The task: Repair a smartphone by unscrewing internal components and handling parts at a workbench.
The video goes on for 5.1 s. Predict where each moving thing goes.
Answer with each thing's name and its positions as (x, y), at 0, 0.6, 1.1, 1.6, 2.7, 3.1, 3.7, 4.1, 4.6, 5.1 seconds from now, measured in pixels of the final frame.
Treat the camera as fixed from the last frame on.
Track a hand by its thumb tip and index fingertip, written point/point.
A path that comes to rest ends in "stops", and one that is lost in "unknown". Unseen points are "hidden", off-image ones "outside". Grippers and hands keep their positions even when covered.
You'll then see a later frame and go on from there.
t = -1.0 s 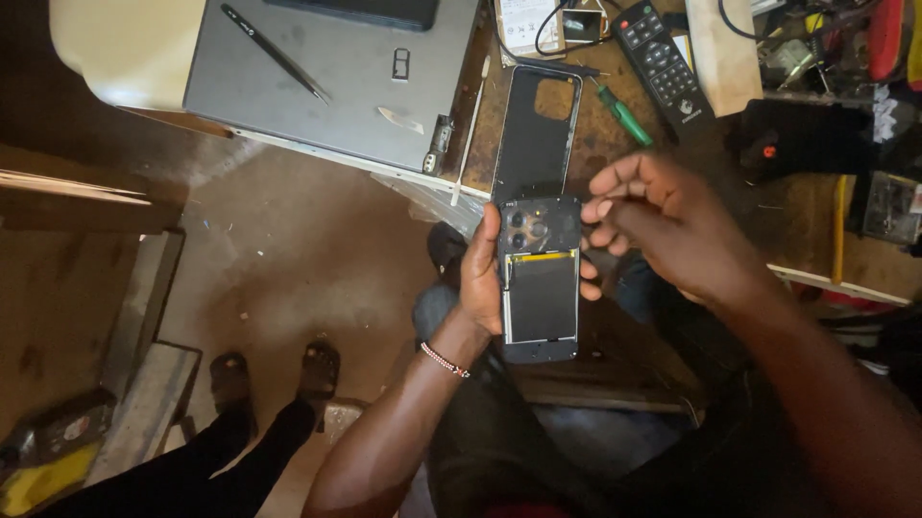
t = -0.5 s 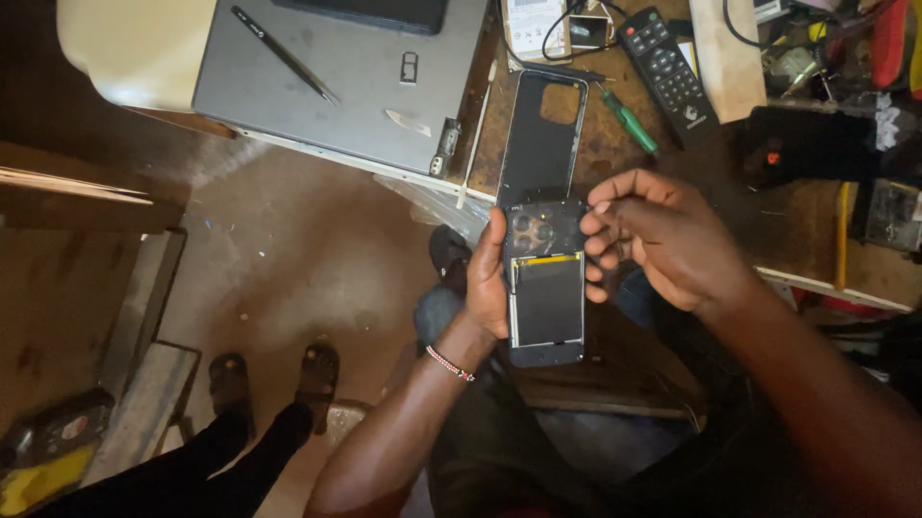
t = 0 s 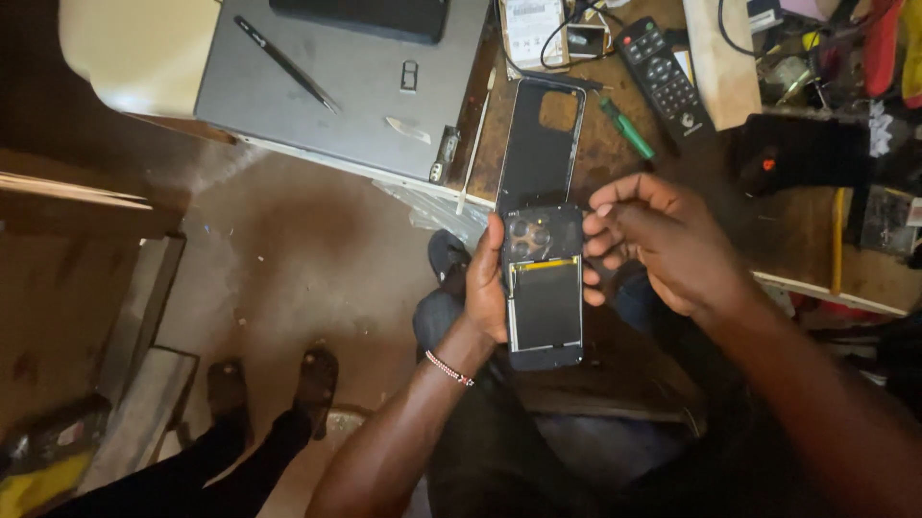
left hand: (489, 219)/(588, 234) (491, 220)/(588, 237) (494, 222)/(589, 241) (491, 217)/(581, 238) (487, 216)/(575, 224) (489, 217)/(576, 219) (489, 217)/(571, 222) (489, 216)/(575, 229) (493, 217)/(574, 229) (491, 219)/(574, 236)
right hand: (614, 218)/(596, 208) (599, 211)/(594, 207) (595, 214)/(592, 210) (576, 257)/(570, 205) (568, 264)/(564, 201) (566, 265)/(561, 201) (564, 267)/(560, 204) (566, 265)/(563, 207) (569, 276)/(564, 208) (564, 269)/(558, 212)

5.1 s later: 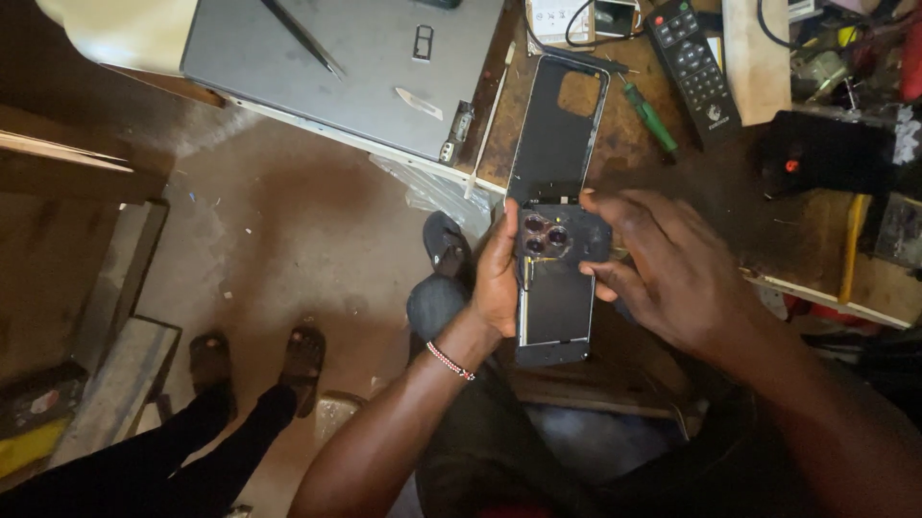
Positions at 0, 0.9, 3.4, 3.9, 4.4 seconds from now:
opened smartphone with exposed battery: (556, 283) (554, 287) (708, 324) (708, 471) (697, 475)
dark camera and motherboard cover plate: (566, 233) (561, 232) (679, 263) (679, 379) (669, 384)
left hand: (507, 206)/(596, 230) (509, 205)/(598, 234) (561, 254)/(685, 276) (579, 363)/(750, 392) (544, 367)/(769, 385)

